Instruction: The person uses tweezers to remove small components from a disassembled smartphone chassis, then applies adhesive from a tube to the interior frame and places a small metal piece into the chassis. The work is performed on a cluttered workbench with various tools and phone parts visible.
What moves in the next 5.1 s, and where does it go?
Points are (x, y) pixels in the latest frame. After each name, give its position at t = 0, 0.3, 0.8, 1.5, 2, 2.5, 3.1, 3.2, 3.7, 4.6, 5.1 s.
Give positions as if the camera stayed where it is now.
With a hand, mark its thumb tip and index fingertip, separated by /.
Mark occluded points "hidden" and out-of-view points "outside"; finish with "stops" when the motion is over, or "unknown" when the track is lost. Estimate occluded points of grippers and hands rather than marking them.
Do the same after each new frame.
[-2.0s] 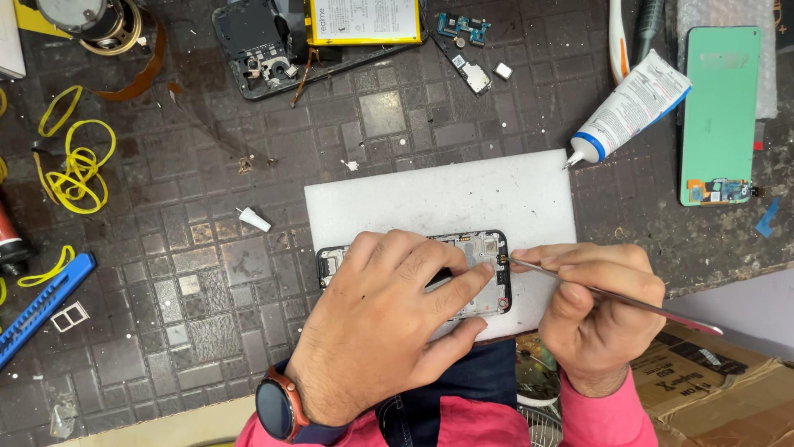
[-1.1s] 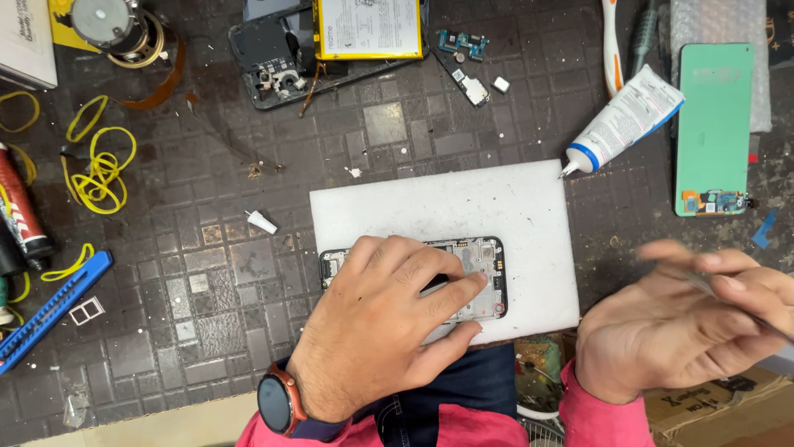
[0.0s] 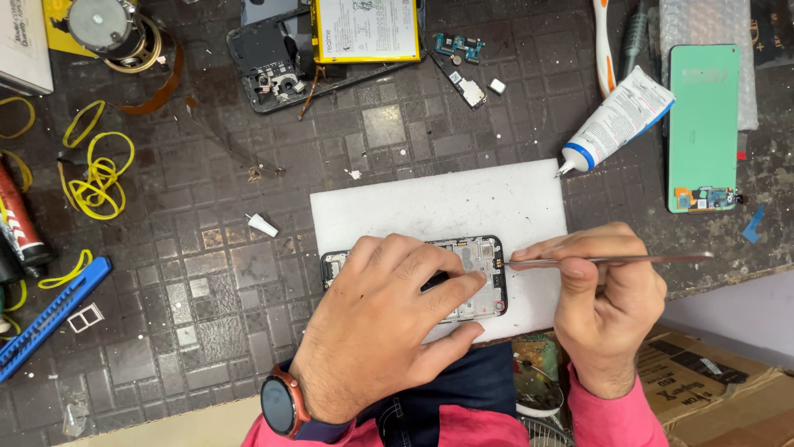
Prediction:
metal tweezers: (612, 260) (652, 245) (640, 242) hidden hidden (676, 373) (515, 390) (545, 370) (524, 352) (544, 333) (554, 324)
blue and white glue tube: (618, 120) (618, 120) (618, 120) (618, 120) (702, 142) (613, 359) (450, 377) (451, 379) (452, 380) (478, 406) (458, 395)
small white tube cap: (262, 225) (262, 225) (262, 225) (262, 225) (264, 246) (290, 331) hidden hidden hidden (492, 349) (516, 344)
left hand: (477, 333)/(476, 285) (477, 339)/(476, 289) (474, 348)/(469, 324) (403, 325)/(390, 331) (279, 247)/(266, 226) (278, 340)/(303, 327) (457, 359)/(462, 315) (461, 374)/(466, 315) (474, 380)/(477, 294) (502, 416)/(470, 297) (488, 428)/(463, 335)
right hand: (570, 249)/(569, 251) (628, 250)/(610, 239) (630, 237)/(607, 234) (607, 216)/(600, 175) (662, 167)/(703, 135) (615, 363)/(604, 322) (492, 393)/(477, 317) (491, 385)/(483, 315) (468, 350)/(479, 311) (499, 356)/(505, 341) (526, 344)/(534, 329)

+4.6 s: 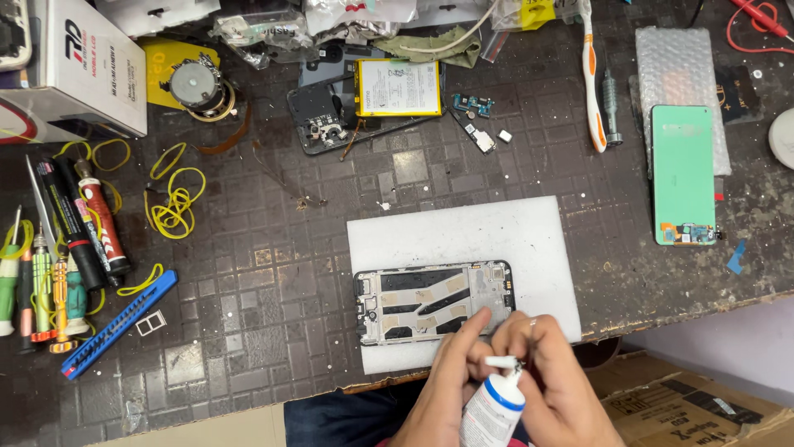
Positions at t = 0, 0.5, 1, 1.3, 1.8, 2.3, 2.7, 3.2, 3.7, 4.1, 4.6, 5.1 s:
metal tweezers: (548, 349) (558, 340) (587, 341) (579, 339) (602, 295) (641, 377) (614, 396) (609, 343) (605, 290) (601, 247) (600, 249) (604, 256)
blue and white glue tube: (489, 417) (469, 406) (465, 388) (478, 402) (462, 393) (487, 399) (603, 416) (579, 282) (582, 277) (581, 271) (581, 273) (683, 338)
small white tube cap: (500, 361) (523, 359) (556, 349) (548, 352) (575, 281) (579, 222) stops
left hand: (511, 423)/(480, 316) (498, 434)/(473, 351) (477, 384)/(493, 349) (500, 400)/(517, 374) (485, 391)/(498, 365) (444, 408)/(423, 348) (557, 446)/(518, 386) (479, 372)/(453, 336) (481, 369)/(455, 334) (480, 367)/(455, 335) (480, 369)/(455, 337) (473, 391)/(450, 370)
right hand: (508, 370)/(512, 356) (532, 360)/(539, 346) (544, 350)/(539, 342) (552, 356)/(530, 346) (574, 293)/(570, 272) (639, 385)/(617, 346) (591, 409)/(557, 391) (574, 274)/(558, 269) (576, 268)/(557, 270) (577, 263)/(554, 267) (576, 264)/(556, 266) (717, 364)/(663, 339)

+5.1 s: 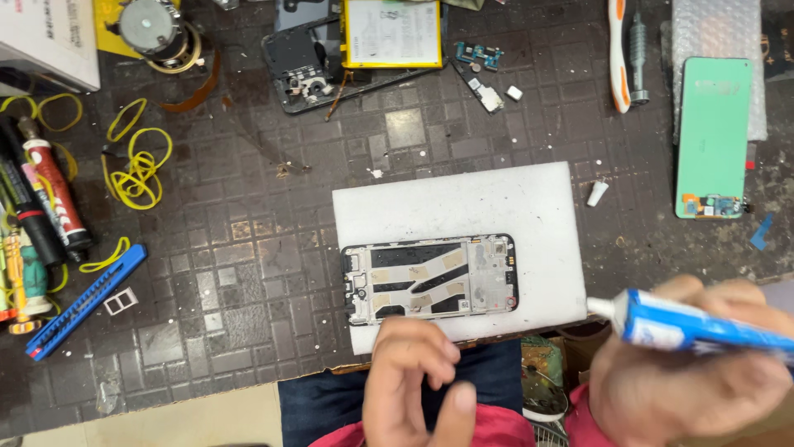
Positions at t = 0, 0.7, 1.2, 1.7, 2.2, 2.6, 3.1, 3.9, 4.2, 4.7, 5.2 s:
metal tweezers: (620, 235) (623, 244) (633, 204) (657, 347) (640, 349) (635, 343) (617, 373) (735, 219) (773, 169) (678, 91) (706, 99)
blue and white glue tube: (707, 330) (372, 410) (415, 374) (503, 406) (508, 411) (504, 409) (507, 407) (580, 395) (681, 240) (657, 160) (645, 154)
small white tube cap: (598, 192) (598, 192) (604, 275) (612, 384) (589, 389) (584, 384) (564, 390) (679, 360) (776, 176) (647, 83) (635, 77)
left hand: (472, 379)/(447, 357) (333, 434)/(325, 377) (431, 369)/(407, 321) (534, 422)/(520, 344) (542, 438)/(523, 352) (539, 434)/(522, 350) (535, 413)/(519, 352) (535, 430)/(519, 369) (471, 399)/(445, 376) (344, 316)/(317, 309) (323, 161)/(299, 128)
right hand: (743, 359)/(679, 326) (594, 272)/(598, 235) (623, 218)/(641, 204) (646, 376)/(606, 357) (624, 375)/(590, 361) (618, 372)/(584, 357) (578, 382)/(582, 365) (611, 391)/(621, 347) (691, 210)/(723, 216) (634, 119)/(670, 110) (696, 104)/(705, 115)

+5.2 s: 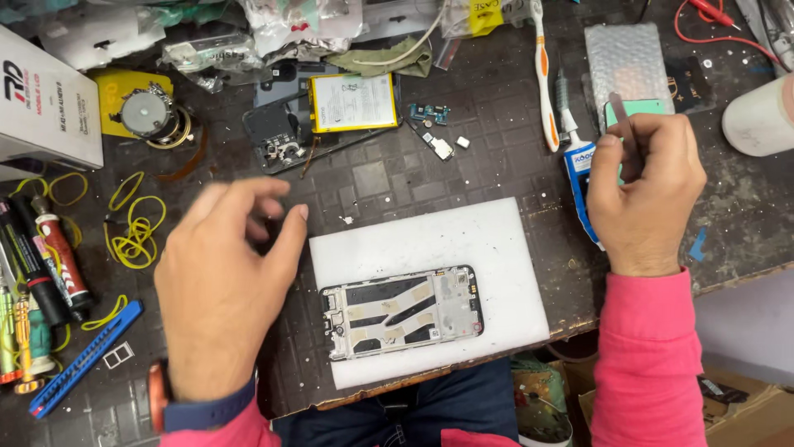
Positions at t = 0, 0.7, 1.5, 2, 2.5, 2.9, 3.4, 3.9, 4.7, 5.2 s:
metal tweezers: (625, 130) (626, 132) (627, 131) (612, 129) (645, 114) (679, 131) (662, 147) (644, 151) (631, 158) (626, 162)
thin black cable with small parts: hidden hidden hidden (405, 186) (353, 200) stops
left hand: (300, 208)/(278, 183) (306, 154)/(298, 147) (308, 151)/(296, 145) (396, 200)/(397, 188) (384, 190)/(386, 168) (379, 185)/(383, 156) (127, 215)/(153, 144) (56, 212)/(136, 190) (385, 399)/(410, 423) (390, 419)/outside
right hand: (618, 135)/(627, 143) (618, 136)/(625, 141) (621, 145)/(623, 145) (606, 135)/(614, 146) (646, 141)/(633, 148) (655, 142)/(655, 133) (656, 161)/(663, 141) (642, 162)/(653, 144) (667, 162)/(636, 168) (662, 162)/(631, 177)

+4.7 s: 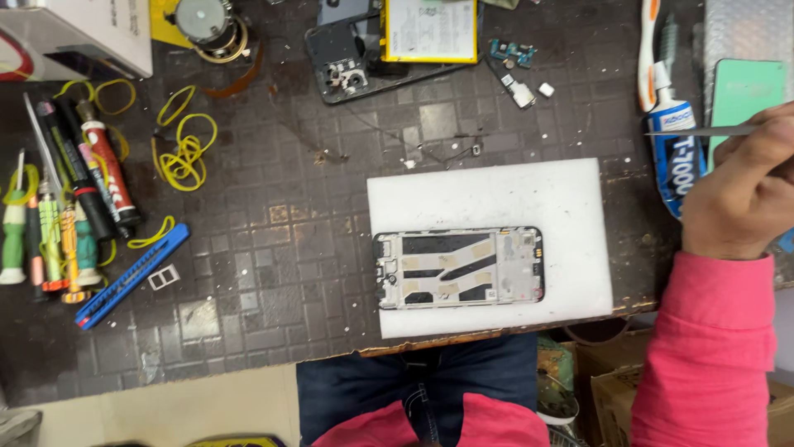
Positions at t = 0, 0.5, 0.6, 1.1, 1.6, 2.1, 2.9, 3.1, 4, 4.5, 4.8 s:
metal tweezers: (732, 130) (717, 135) (715, 142) (726, 140) (731, 139) (754, 139) hidden hidden (701, 95) (619, 27) (571, 50)
left hand: (494, 374)/(493, 398) (491, 395)/(453, 418) (508, 386)/(463, 411) (432, 150)/(370, 203) (334, 138)/(324, 181) (292, 138)/(313, 191) (261, 153)/(306, 208) (258, 148)/(301, 208) (252, 163)/(307, 218) (203, 206)/(299, 223) (90, 245)/(241, 201)
right hand: (782, 139)/(732, 143) (765, 139)/(717, 154) (769, 138)/(718, 155) (789, 141)/(736, 156) outside/(737, 158) outside/(754, 153) outside/(754, 156) outside/(756, 164) (676, 101)/(694, 87) (615, 11)/(607, 21) (567, 34)/(562, 33)

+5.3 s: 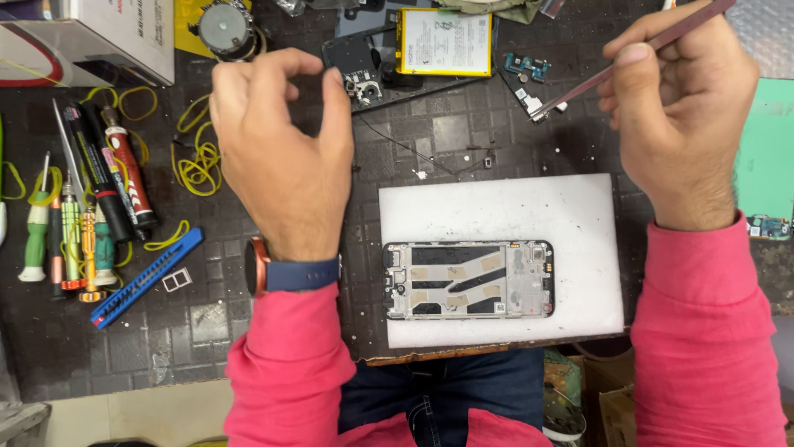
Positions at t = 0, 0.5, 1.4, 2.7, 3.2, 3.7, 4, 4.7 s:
metal tweezers: (635, 57) (629, 66) (635, 67) (623, 272) (633, 267) (580, 262) (586, 269) (598, 251)
open smartphone chassis: (468, 279) (468, 279) (487, 280) stops
small metal piece: hidden hidden hidden (566, 266) (575, 246) (556, 242) (560, 253) (550, 247)
left hand: (329, 77)/(312, 77) (348, 101)/(338, 92) (545, 263)/(537, 257) (544, 269)/(547, 250) (535, 241)/(531, 224) (525, 252)/(528, 228) (525, 256)/(524, 227) (522, 261)/(521, 233)
right hand: (631, 35)/(624, 55) (620, 45)/(615, 62) (682, 39)/(665, 58) (560, 275)/(569, 255) (577, 256)/(591, 237) (564, 254)/(570, 232) (565, 271)/(576, 252) (561, 256)/(574, 235)

